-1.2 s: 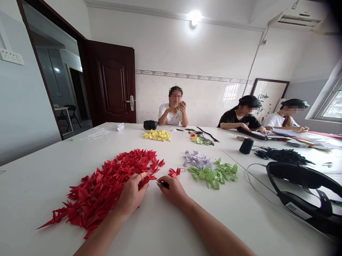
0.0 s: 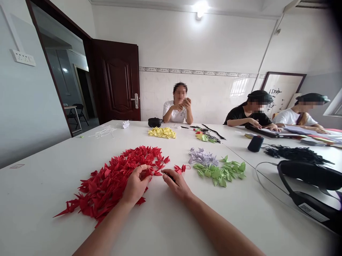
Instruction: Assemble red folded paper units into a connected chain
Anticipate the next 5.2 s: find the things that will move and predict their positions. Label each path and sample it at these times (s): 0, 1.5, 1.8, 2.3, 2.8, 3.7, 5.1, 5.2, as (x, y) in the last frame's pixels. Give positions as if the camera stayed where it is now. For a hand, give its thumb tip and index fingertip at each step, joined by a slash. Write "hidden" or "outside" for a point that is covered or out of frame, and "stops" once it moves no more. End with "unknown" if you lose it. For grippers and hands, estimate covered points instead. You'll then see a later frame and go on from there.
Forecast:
small black-handled tool: (169, 176) (165, 182) (165, 182) (166, 182) (166, 182) (177, 171) (165, 182) (165, 182)
red folded paper unit: (153, 173) (155, 175) (156, 176) (157, 176) (157, 176) (174, 168) hidden hidden
left hand: (153, 175)/(151, 167) (153, 172)/(153, 170) (155, 174)/(152, 172) (156, 174)/(154, 173) (156, 174)/(154, 173) (151, 184)/(150, 183) (154, 178)/(155, 172) (154, 178)/(155, 172)
right hand: (164, 175)/(160, 173) (159, 180)/(155, 183) (159, 180)/(157, 185) (159, 181)/(157, 185) (160, 181)/(158, 186) (174, 171)/(173, 171) (158, 181)/(154, 183) (159, 180)/(154, 183)

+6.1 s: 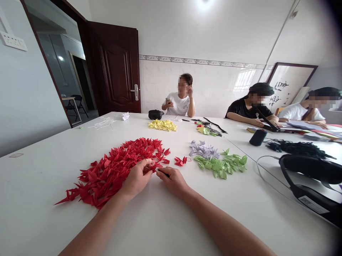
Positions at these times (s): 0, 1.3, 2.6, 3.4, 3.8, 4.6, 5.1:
red folded paper unit: hidden hidden (149, 180) (154, 175) (156, 167) stops
left hand: (154, 170)/(155, 163) (158, 173)/(159, 165) (150, 178)/(158, 174) (154, 172)/(157, 166) (157, 171)/(156, 166) (152, 166)/(153, 165) (153, 167)/(154, 164)
right hand: (158, 173)/(156, 176) (160, 172)/(158, 174) (165, 170)/(161, 169) (157, 176)/(155, 168) (158, 168)/(158, 164) (159, 168)/(157, 179) (158, 170)/(153, 171)

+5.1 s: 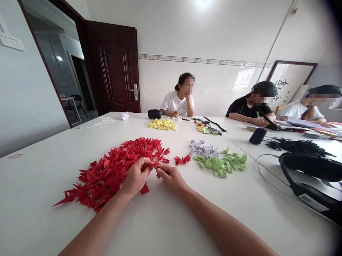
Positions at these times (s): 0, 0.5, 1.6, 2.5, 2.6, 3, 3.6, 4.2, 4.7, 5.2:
small black-handled tool: (165, 172) (165, 172) (167, 169) (185, 159) (185, 158) (168, 170) (165, 173) (163, 175) (164, 172) (165, 172)
red folded paper unit: (154, 166) (155, 166) (158, 166) (179, 158) (179, 158) hidden hidden hidden hidden hidden
red folded paper unit: (144, 189) (144, 189) (144, 189) (144, 183) (146, 181) (150, 177) (150, 172) (153, 173) (154, 169) (154, 167)
left hand: (152, 167)/(153, 164) (153, 167)/(154, 164) (160, 171)/(159, 165) (146, 188)/(152, 180) (147, 186)/(154, 178) (153, 181)/(159, 172) (152, 174)/(156, 168) (155, 175)/(158, 165) (157, 171)/(158, 169) (152, 164)/(152, 166)
right hand: (157, 169)/(153, 171) (157, 170)/(152, 171) (159, 169)/(158, 171) (181, 157)/(181, 156) (181, 156)/(181, 154) (162, 169)/(160, 168) (158, 174)/(156, 175) (157, 176)/(156, 175) (157, 173)/(156, 173) (158, 168)/(155, 173)

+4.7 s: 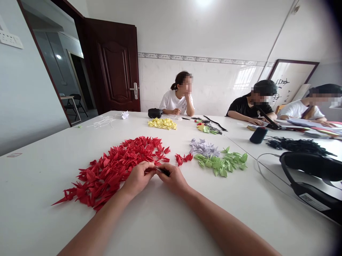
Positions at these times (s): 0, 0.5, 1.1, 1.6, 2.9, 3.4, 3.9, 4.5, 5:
small black-handled tool: (164, 171) (166, 171) (166, 171) (166, 171) (166, 171) (178, 162) (172, 166) (166, 172) (164, 173)
red folded paper unit: (154, 169) (154, 166) (156, 167) (156, 167) (158, 166) (176, 158) (179, 158) stops
red folded paper unit: hidden hidden hidden hidden hidden hidden (148, 168) (152, 170) (157, 168)
left hand: (157, 170)/(158, 169) (152, 163)/(152, 165) (154, 165)/(155, 166) (154, 166)/(155, 167) (157, 167)/(157, 170) (149, 166)/(150, 163) (149, 171)/(151, 172) (154, 171)/(156, 169) (157, 166)/(159, 164)
right hand: (157, 172)/(156, 172) (158, 167)/(155, 172) (158, 169)/(156, 174) (158, 169)/(157, 174) (156, 173)/(156, 175) (173, 160)/(174, 163) (169, 166)/(166, 161) (162, 172)/(158, 165) (158, 174)/(153, 167)

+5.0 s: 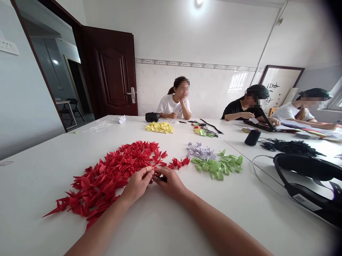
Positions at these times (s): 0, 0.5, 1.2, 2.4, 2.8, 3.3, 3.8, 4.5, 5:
right hand: (156, 180)/(151, 172) (155, 176)/(151, 174) (157, 172)/(154, 176) (154, 176)/(152, 174) (153, 178)/(152, 177) (153, 180)/(154, 180) (155, 178)/(156, 180) stops

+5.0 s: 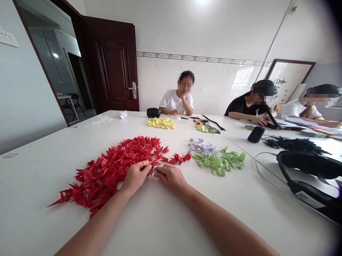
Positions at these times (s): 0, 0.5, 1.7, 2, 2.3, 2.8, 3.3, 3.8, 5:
small black-handled tool: (162, 173) (162, 173) (178, 159) (177, 160) (164, 165) (164, 164) (165, 167) (163, 167) (163, 170)
red folded paper unit: (153, 166) (153, 166) (170, 162) (169, 160) hidden hidden hidden hidden hidden
red folded paper unit: hidden hidden hidden hidden hidden (161, 161) (155, 162) (151, 162) (149, 165)
left hand: (153, 165)/(154, 162) (153, 164)/(154, 164) (158, 168)/(158, 167) (157, 169)/(158, 168) (157, 170)/(159, 168) (158, 172)/(160, 170) (158, 167)/(158, 163) (152, 163)/(150, 161) (146, 167)/(150, 161)
right hand: (156, 173)/(157, 177) (156, 172)/(155, 175) (172, 158)/(173, 161) (175, 159)/(172, 154) (168, 164)/(162, 152) (168, 164)/(163, 164) (158, 165)/(157, 163) (155, 165)/(155, 163) (155, 169)/(150, 167)

